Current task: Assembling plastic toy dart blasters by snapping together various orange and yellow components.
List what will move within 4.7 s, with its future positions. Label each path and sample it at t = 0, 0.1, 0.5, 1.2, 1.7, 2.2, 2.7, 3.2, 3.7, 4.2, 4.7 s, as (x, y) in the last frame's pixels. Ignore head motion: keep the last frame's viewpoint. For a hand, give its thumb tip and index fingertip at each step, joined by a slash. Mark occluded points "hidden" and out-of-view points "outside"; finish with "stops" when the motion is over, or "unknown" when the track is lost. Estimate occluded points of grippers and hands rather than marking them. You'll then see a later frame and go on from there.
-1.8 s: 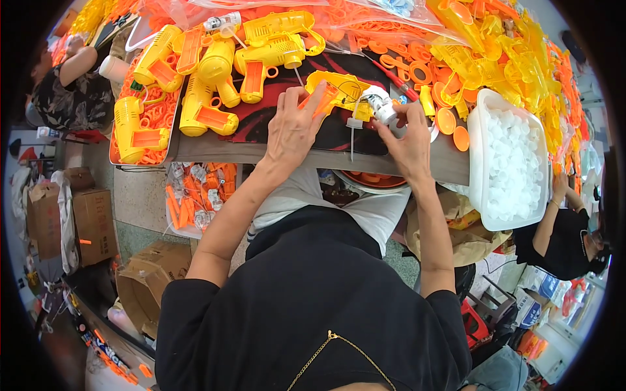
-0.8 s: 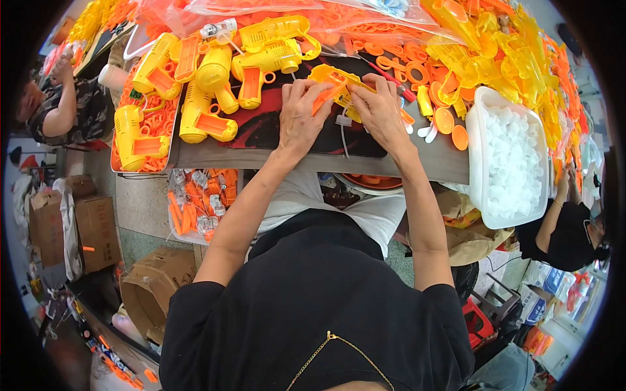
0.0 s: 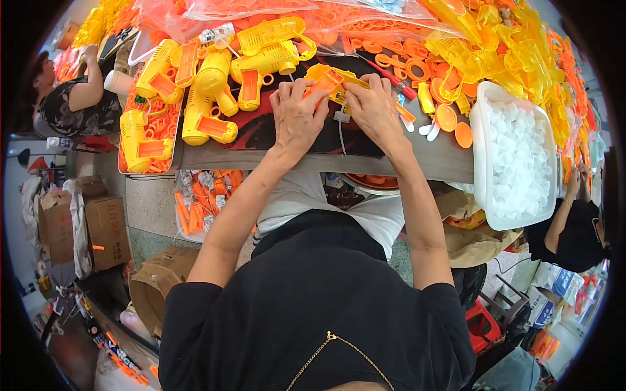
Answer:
yellow blaster body shell: (335, 81) (336, 80) (346, 88) (349, 90) (346, 96) (356, 101) (359, 90) (363, 90) (346, 94) (359, 98) (361, 92)
white motor mechanism with tube: hidden hidden (365, 105) (370, 100) (360, 86) (367, 85) (346, 84) (354, 85) (362, 84) (353, 81) (362, 76)
orange battery holder: (324, 87) (324, 85) hidden hidden hidden hidden hidden hidden hidden hidden (314, 109)
left hand: (322, 101)/(322, 93) (323, 94)/(325, 86) (337, 91)/(344, 83) (334, 90)/(345, 83) (333, 95)/(344, 86) (341, 82)/(356, 69) (342, 91)/(352, 64) (343, 89)/(356, 66) (346, 88)/(361, 66) (342, 89)/(356, 65) (347, 86)/(365, 66)
right hand: (348, 95)/(347, 85) (347, 94)/(346, 84) (369, 102)/(375, 85) (371, 120)/(381, 104) (365, 107)/(372, 91) (369, 100)/(378, 81) (353, 99)/(361, 96) (348, 96)/(355, 90) (348, 104)/(352, 91) (358, 113)/(372, 71) (359, 106)/(384, 65)

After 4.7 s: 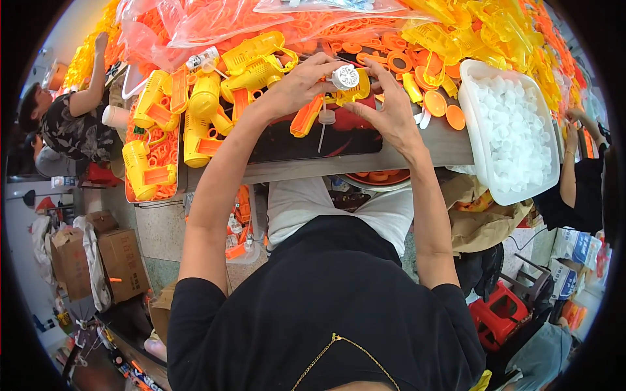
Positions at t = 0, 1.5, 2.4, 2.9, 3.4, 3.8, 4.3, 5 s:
yellow blaster body shell: (348, 93) (334, 109) (335, 109) (338, 107) (317, 89) (314, 90) (327, 94) (321, 86)
white motor mechanism with tube: (345, 77) (336, 94) (336, 92) (344, 95) (338, 87) stops
orange battery holder: (306, 116) (309, 109) hidden hidden (309, 99) (309, 96) (311, 114) (315, 127)
orange ring trigger: hidden hidden hidden hidden hidden (376, 91) (357, 126) (336, 119)
left hand: (333, 89)/(348, 67) (313, 97)/(317, 89) (325, 112)/(334, 97) (328, 111)/(334, 95) (332, 121)/(317, 108) (324, 119)/(314, 107) (312, 105)/(309, 85) (323, 101)/(313, 97)
right hand: (348, 107)/(365, 63) (350, 123)/(347, 93) (344, 108)/(348, 96) (392, 55)/(395, 52) (390, 58)/(390, 53) (376, 98)/(380, 92) (360, 136)/(361, 128) (336, 118)/(329, 105)

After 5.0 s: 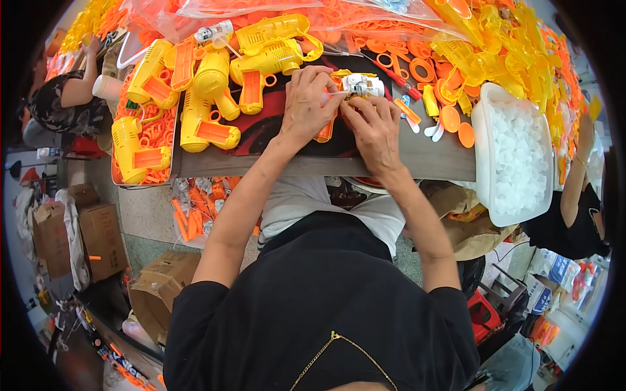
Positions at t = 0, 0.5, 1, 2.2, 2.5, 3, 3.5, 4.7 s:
yellow blaster body shell: (340, 80) (339, 90) (330, 88) (313, 86) (325, 78) (322, 85) (325, 81) (310, 91)
white motor mechanism with tube: (363, 86) (355, 87) (350, 89) (334, 88) (356, 81) (353, 89) (354, 87) hidden
orange ring trigger: (355, 121) (339, 115) stops
left hand: (340, 97)/(330, 90) (337, 94)/(330, 88) (344, 106)/(350, 101) (334, 110)/(348, 99) (352, 105)/(363, 98) (346, 111)/(357, 102) (337, 111)/(349, 100) (339, 133)/(348, 111)
right hand: (351, 117)/(347, 102) (359, 96)/(365, 75) (351, 90)/(353, 75) (326, 81)/(326, 71) (346, 80)/(348, 68) (348, 85)/(351, 71) (349, 91)/(355, 78) (311, 65)/(306, 40)

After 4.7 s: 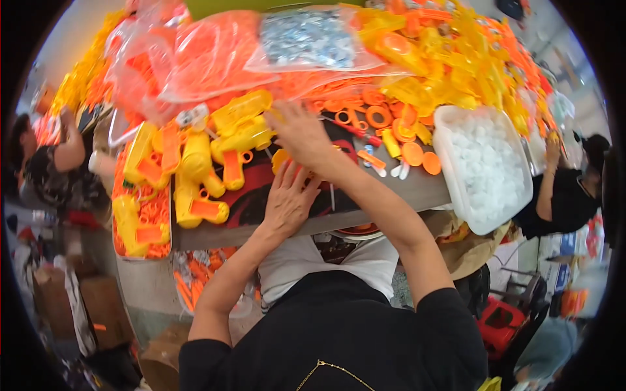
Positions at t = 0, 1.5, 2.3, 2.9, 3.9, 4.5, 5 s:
yellow blaster body shell: (284, 159) (296, 157) (296, 157) (296, 157) (288, 162) (315, 171) (297, 195)
orange battery holder: hidden (296, 175) (296, 175) (296, 175) (291, 182) (304, 199) (291, 202)
yellow vented shell half with handle frame: (242, 110) (292, 135) (372, 163) (365, 163) (326, 14) hidden hidden
yellow vented shell half: hidden hidden hidden hidden hidden (385, 99) (324, 165)
left hand: (316, 193)/(320, 171) (306, 159)/(293, 116) (374, 150)/(370, 140) (351, 151)/(354, 138) (294, 206)/(283, 174) (315, 144)/(314, 100) (315, 177)/(326, 144)
right hand: (280, 136)/(272, 113) (360, 175)/(350, 169) (387, 199)/(380, 186) (391, 212)/(386, 189) (464, 74)/(465, 63) (430, 83)/(411, 77) (347, 180)/(350, 147)

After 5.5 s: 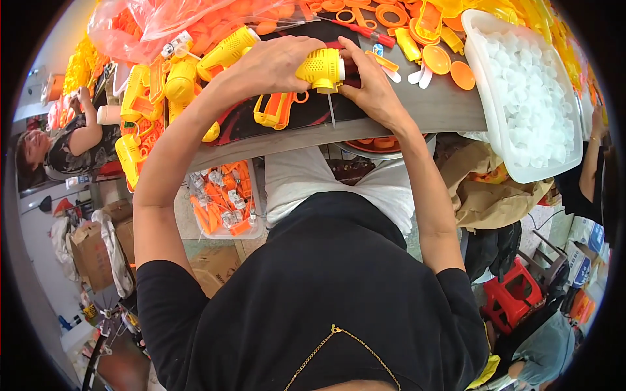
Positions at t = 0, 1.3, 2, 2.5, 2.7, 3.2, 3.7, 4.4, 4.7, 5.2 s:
yellow blaster body shell: (298, 86) (302, 89) (285, 79) (248, 55) (260, 46) (274, 66) (300, 106) (280, 57) (293, 53) (257, 78)
white motor mechanism with tube: (341, 68) hidden hidden (215, 6) (226, 11) (228, 55) (257, 81) (238, 43) (248, 49) (269, 46)
orange battery holder: (278, 108) (281, 112) (286, 94) (292, 75) (307, 65) (316, 66) (343, 126) hidden hidden hidden
orange ring trigger: (301, 96) (304, 102) (287, 75) (269, 48) (286, 40) (291, 58) (319, 109) (299, 106) (292, 105) (282, 104)
yellow vented shell half: (319, 69) (316, 76) (298, 89) (238, 45) (251, 45) (273, 79) (299, 120) (279, 67) (289, 62) (252, 79)
left hand: (306, 83)/(324, 46) (307, 94)/(298, 65) (301, 104)/(277, 62) (278, 73)/(257, 27) (289, 65)/(265, 29) (269, 61)/(242, 31) (288, 91)/(266, 51) (273, 77)/(245, 20) (294, 77)/(280, 33) (282, 93)/(259, 51)
right hand: (343, 88)/(340, 39) (340, 100)/(341, 61) (320, 71)/(315, 54) (329, 60)/(342, 13) (330, 73)/(329, 47) (350, 69)/(350, 66) (367, 52)/(372, 47) (346, 85)/(350, 56) (348, 90)/(354, 62) (349, 86)/(351, 69)

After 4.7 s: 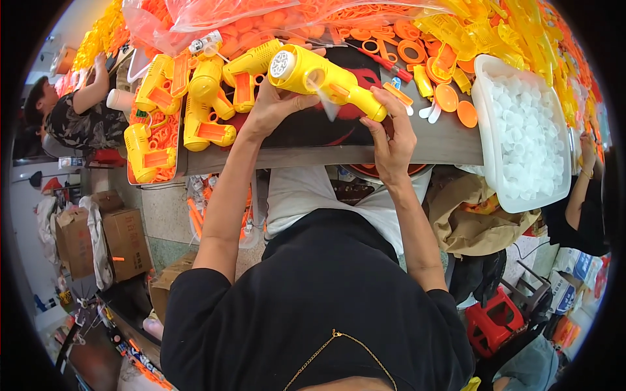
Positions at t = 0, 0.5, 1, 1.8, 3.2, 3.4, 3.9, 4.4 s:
yellow blaster body shell: (323, 76) (286, 95) (294, 88) (277, 95) (336, 119) (345, 141) (279, 104) (324, 77)
white motor mechanism with tube: (282, 65) (302, 67) (327, 72) (304, 77) hidden hidden hidden hidden
orange ring trigger: (321, 127) (307, 124) hidden hidden hidden hidden (305, 97) hidden
yellow vented shell half: (315, 83) (280, 94) (299, 91) (281, 94) (339, 122) (345, 144) (274, 103) (322, 79)
orange round nozzle cap: hidden hidden hidden (346, 89) (373, 117) (376, 148) (277, 59) (302, 36)
flat orange battery cover: (398, 94) (398, 94) (398, 94) (398, 94) (398, 94) (398, 94) (398, 94) (412, 59)
left hand: (318, 99)/(311, 54) (307, 112)/(290, 69) (314, 108)/(296, 62) (297, 117)/(283, 67) (339, 140)/(375, 85) (337, 153)/(373, 118) (275, 93)/(283, 63) (290, 53)/(319, 44)
right hand: (364, 117)/(374, 92) (365, 113)/(368, 98) (409, 53)/(409, 44) (339, 111)/(342, 76) (389, 73)/(363, 62) (350, 96)/(336, 99) (399, 84)/(399, 79) (407, 64)/(411, 69)

